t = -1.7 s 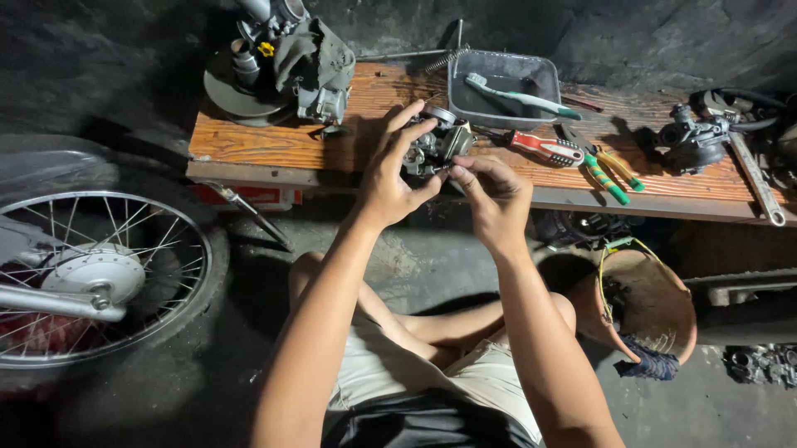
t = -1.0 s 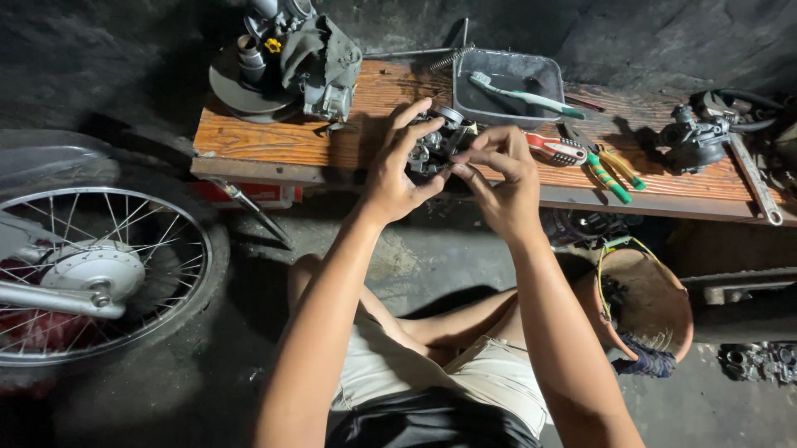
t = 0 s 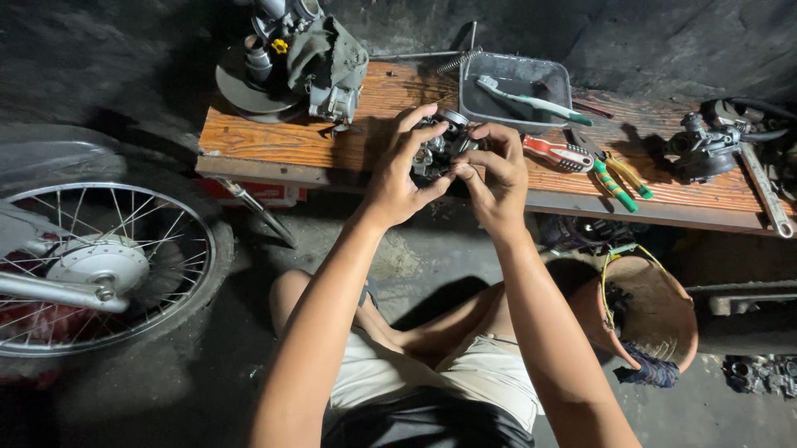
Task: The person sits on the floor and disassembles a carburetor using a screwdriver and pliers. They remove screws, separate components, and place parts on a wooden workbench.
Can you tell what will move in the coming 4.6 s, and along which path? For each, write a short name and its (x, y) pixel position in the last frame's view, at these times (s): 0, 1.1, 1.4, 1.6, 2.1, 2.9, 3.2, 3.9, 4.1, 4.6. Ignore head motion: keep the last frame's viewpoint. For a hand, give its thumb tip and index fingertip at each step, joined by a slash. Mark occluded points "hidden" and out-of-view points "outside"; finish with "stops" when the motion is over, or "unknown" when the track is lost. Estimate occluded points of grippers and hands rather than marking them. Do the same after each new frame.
left hand: (453, 177)/(447, 128) (450, 173)/(441, 166) (450, 174)/(441, 166) (452, 175)/(439, 166) (452, 177)/(436, 109) (462, 167)/(429, 125) (456, 163)/(432, 129) (455, 161)/(433, 133) (449, 160)/(430, 132) (455, 158)/(428, 128)
right hand: (457, 164)/(461, 160) (456, 163)/(458, 158) (457, 170)/(454, 157) (452, 170)/(454, 163) (459, 164)/(463, 155) (465, 159)/(467, 157) (468, 159)/(471, 163) stops

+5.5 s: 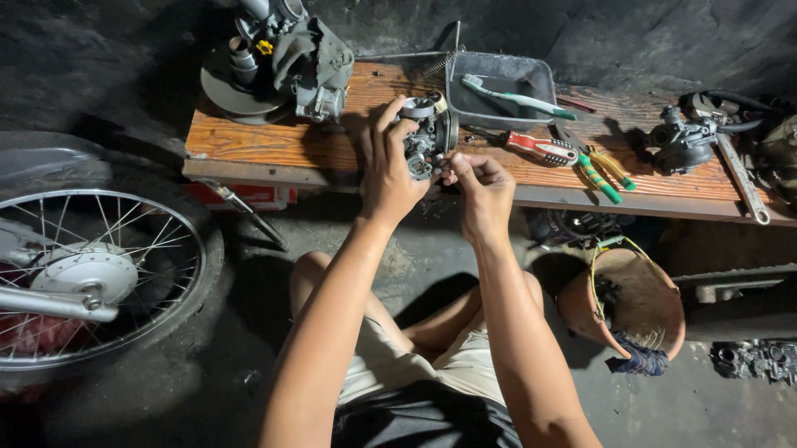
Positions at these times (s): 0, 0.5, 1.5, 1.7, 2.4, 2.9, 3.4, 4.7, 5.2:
right hand: (454, 154)/(456, 156) (453, 153)/(454, 152) (456, 151)/(455, 154) (454, 150)/(455, 157) (454, 154)/(455, 159) (457, 152)/(457, 157) (457, 148)/(454, 150) (539, 148)/(561, 130) (547, 154)/(565, 127)

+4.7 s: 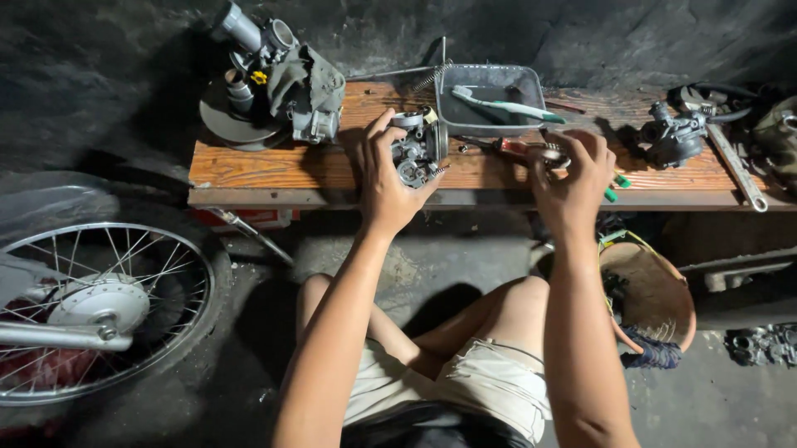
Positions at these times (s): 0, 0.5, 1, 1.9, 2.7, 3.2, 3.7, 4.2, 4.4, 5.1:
red and white screwdriver: (519, 149) (529, 145) (505, 159) (497, 167) (499, 164) (497, 165) (497, 168) (498, 182) stops
small screw with spring: (437, 168) (437, 168) (422, 177) (428, 177) (426, 176) (425, 175) (424, 174) (427, 179) stops
left hand: (443, 168)/(405, 135) (442, 171)/(405, 137) (416, 179)/(401, 133) (437, 177)/(403, 132) (437, 178)/(403, 132) (435, 176)/(399, 132) stops
right hand: (530, 155)/(550, 137) (538, 160)/(554, 134) (520, 158)/(525, 144) (520, 164)/(527, 152) (529, 154)/(529, 142) (530, 163)/(524, 138) (529, 152)/(523, 140) (503, 196)/(509, 166) (505, 170)/(509, 170) (499, 188)/(499, 182)

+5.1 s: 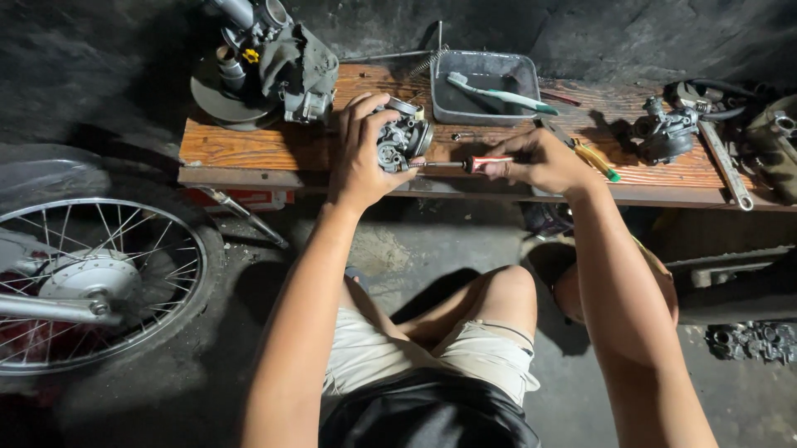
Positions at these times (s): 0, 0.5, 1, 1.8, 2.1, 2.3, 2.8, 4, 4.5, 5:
right hand: (487, 176)/(488, 170) (523, 155)/(517, 138) (523, 153)/(517, 127) (524, 154)/(517, 135) (529, 156)/(510, 138) (529, 149)/(523, 123) (531, 141)/(518, 125) (521, 153)/(515, 135) (513, 154)/(511, 138) (525, 147)/(513, 148)

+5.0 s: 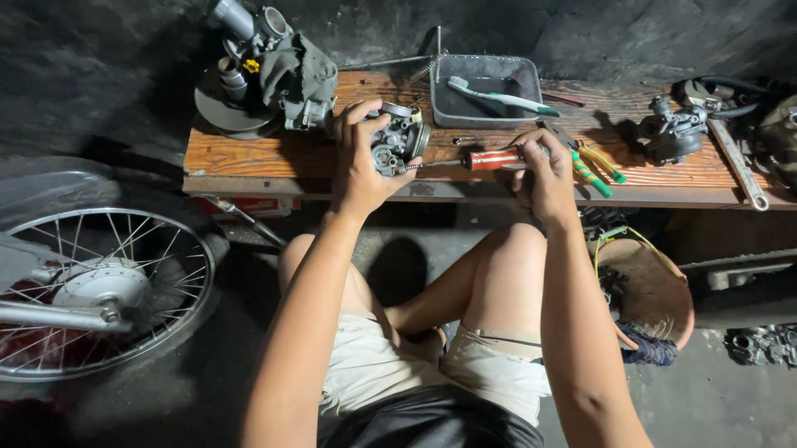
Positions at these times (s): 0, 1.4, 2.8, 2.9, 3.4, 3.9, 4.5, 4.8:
right hand: (528, 150)/(517, 152) (525, 154)/(513, 138) (532, 144)/(522, 136) (524, 152)/(524, 136) (529, 143)/(516, 137) (496, 177)/(503, 150) (489, 161)/(492, 151) (488, 163)/(488, 158)

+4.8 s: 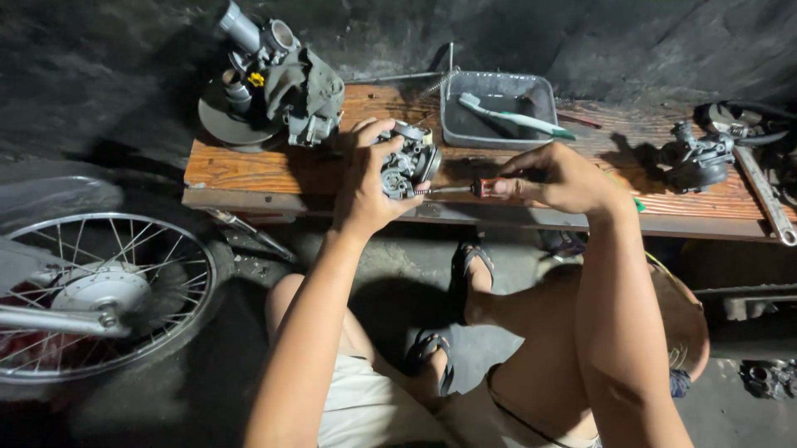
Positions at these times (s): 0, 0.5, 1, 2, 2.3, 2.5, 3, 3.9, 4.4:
red and white screwdriver: (496, 187) (494, 185) (492, 182) (514, 190) (514, 189) (510, 187) (504, 183) stops
right hand: (497, 190)/(497, 184) (496, 206)/(494, 176) (496, 182)/(497, 175) (558, 180)/(546, 173) (551, 190)/(548, 163) (540, 176)/(526, 181) (539, 179)/(534, 160) (545, 178)/(531, 157) (542, 188)/(530, 162)

